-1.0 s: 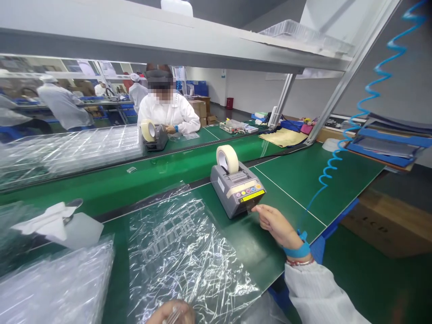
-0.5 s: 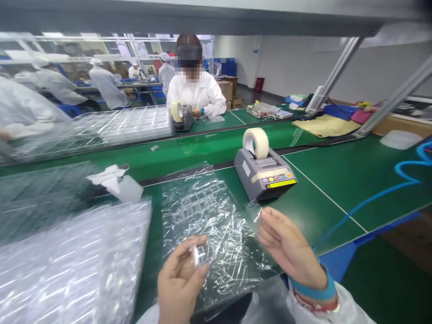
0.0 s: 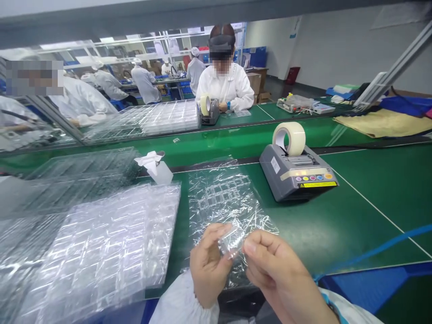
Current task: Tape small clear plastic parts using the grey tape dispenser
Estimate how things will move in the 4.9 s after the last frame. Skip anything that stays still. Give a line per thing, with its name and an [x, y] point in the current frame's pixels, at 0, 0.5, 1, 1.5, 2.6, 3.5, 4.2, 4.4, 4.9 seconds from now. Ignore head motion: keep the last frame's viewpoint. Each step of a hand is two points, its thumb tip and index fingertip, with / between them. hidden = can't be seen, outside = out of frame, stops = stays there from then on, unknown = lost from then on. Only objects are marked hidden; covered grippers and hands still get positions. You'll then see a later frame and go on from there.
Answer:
small clear plastic part: [231, 240] [230, 240] [230, 240] [231, 248] [255, 233] [208, 141] [195, 149] stops
small clear plastic part: hidden hidden hidden hidden hidden hidden hidden [234, 193] [258, 180]
piece of clear tape: [238, 243] [235, 242] [234, 242] [234, 251] [251, 233] [206, 143] hidden hidden hidden
left hand: [234, 249]/[225, 230] [234, 249]/[226, 231] [236, 250]/[226, 232] [239, 254]/[233, 238] [253, 250]/[247, 212] [208, 149]/[203, 146] [212, 166]/[208, 165] unknown
right hand: [247, 240]/[255, 260] [245, 240]/[257, 260] [243, 238]/[257, 259] [243, 248]/[255, 260] [259, 237]/[251, 222] [234, 197]/[234, 197] [239, 197]/[236, 202] [241, 197]/[237, 202] [271, 183]/[270, 190]

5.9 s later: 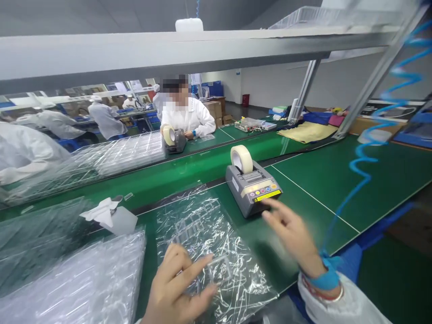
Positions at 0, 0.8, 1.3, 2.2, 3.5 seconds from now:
small clear plastic part: [219, 268] [218, 254] [216, 252] stops
piece of clear tape: hidden hidden [266, 206] [220, 253] [221, 255]
left hand: [210, 274]/[213, 255] [212, 264]/[211, 247] [212, 262]/[210, 245] [212, 263]/[211, 246] [216, 266]/[213, 248]
right hand: [266, 216]/[263, 204] [288, 210]/[278, 191] [273, 206]/[268, 207] [222, 253]/[227, 264] [228, 265]/[227, 250]

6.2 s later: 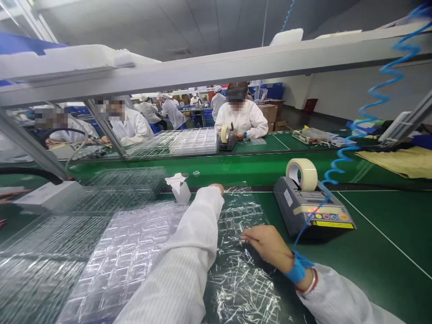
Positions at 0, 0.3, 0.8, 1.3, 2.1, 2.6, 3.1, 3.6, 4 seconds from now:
small clear plastic part: [242, 238] [302, 219] [308, 239] [285, 238] [293, 242] [288, 235] [278, 229] [278, 227] [284, 231]
piece of clear tape: hidden hidden hidden [327, 232] [330, 233] [290, 250] [276, 248] [275, 250] [279, 255]
left hand: [242, 180]/[239, 177] [274, 212]/[278, 193] [277, 257]/[278, 234] [261, 250]/[260, 237] [270, 256]/[266, 243] [273, 256]/[270, 241] [271, 254]/[267, 240] [270, 254]/[270, 244] [277, 266]/[272, 247]
right hand: [245, 234]/[242, 239] [290, 231]/[288, 241] [322, 237]/[309, 228] [339, 231]/[342, 213] [335, 233]/[336, 241] [295, 247]/[294, 256] [279, 246]/[281, 258] [279, 248]/[289, 263] [286, 270]/[281, 248]

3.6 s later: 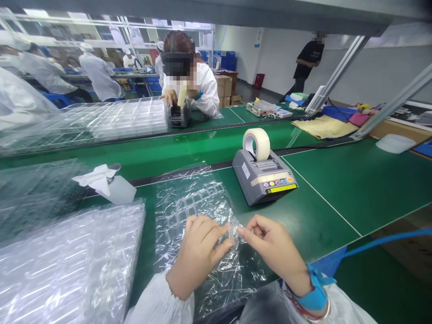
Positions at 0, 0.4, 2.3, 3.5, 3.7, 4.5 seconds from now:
small clear plastic part: [234, 232] [243, 241] [139, 155] [139, 155] hidden hidden
small clear plastic part: hidden hidden hidden [249, 221] [247, 222] [243, 215]
left hand: [231, 239]/[230, 229] [238, 250]/[233, 232] unknown
right hand: [239, 229]/[249, 240] [247, 253]/[242, 228] [196, 223]/[196, 227] [289, 194]/[286, 180] [294, 195]/[290, 188] [287, 202]/[285, 209]

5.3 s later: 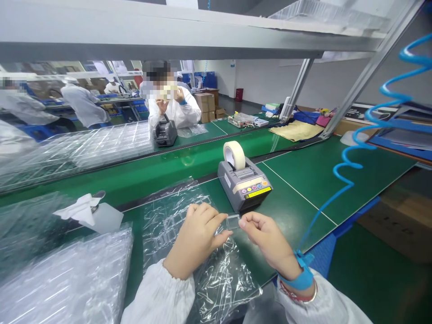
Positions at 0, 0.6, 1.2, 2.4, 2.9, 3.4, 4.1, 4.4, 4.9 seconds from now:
small clear plastic part: [233, 222] [233, 221] [236, 219] hidden [106, 177] stops
small clear plastic part: hidden hidden hidden hidden hidden [198, 205] [234, 205] [229, 207] [234, 212]
left hand: [231, 231]/[228, 217] [231, 230]/[230, 217] [231, 236]/[230, 212] [154, 181]/[151, 177] unknown
right hand: [239, 219]/[241, 227] [238, 220]/[243, 226] [240, 229]/[237, 216] [192, 233]/[189, 226] unknown

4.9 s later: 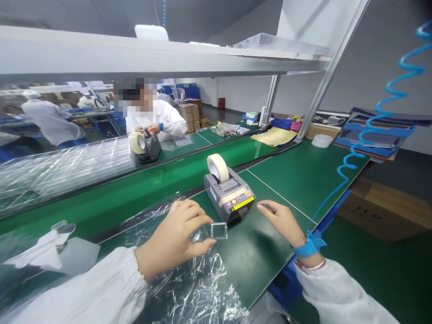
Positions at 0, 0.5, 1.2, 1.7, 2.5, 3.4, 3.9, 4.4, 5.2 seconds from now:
small clear plastic part: [219, 230] [212, 229] [203, 229] [204, 231] [209, 232] [160, 188] [133, 196] [98, 205] [98, 205]
small clear plastic part: hidden hidden hidden hidden hidden hidden hidden [184, 219] [198, 211]
piece of clear tape: hidden [243, 212] [216, 230] [216, 232] [218, 236] [170, 187] hidden hidden hidden
left hand: [213, 238]/[212, 224] [207, 240]/[206, 227] [210, 239]/[207, 229] [210, 240]/[208, 230] [211, 243]/[210, 231] [170, 193]/[165, 192] [154, 199]/[151, 195] unknown
right hand: [256, 204]/[252, 203] [246, 209]/[248, 215] [219, 228]/[223, 238] [221, 230]/[223, 240] [224, 246]/[221, 227] [196, 216]/[191, 208] [191, 225]/[191, 230] [187, 224]/[186, 228] [207, 209]/[207, 213]

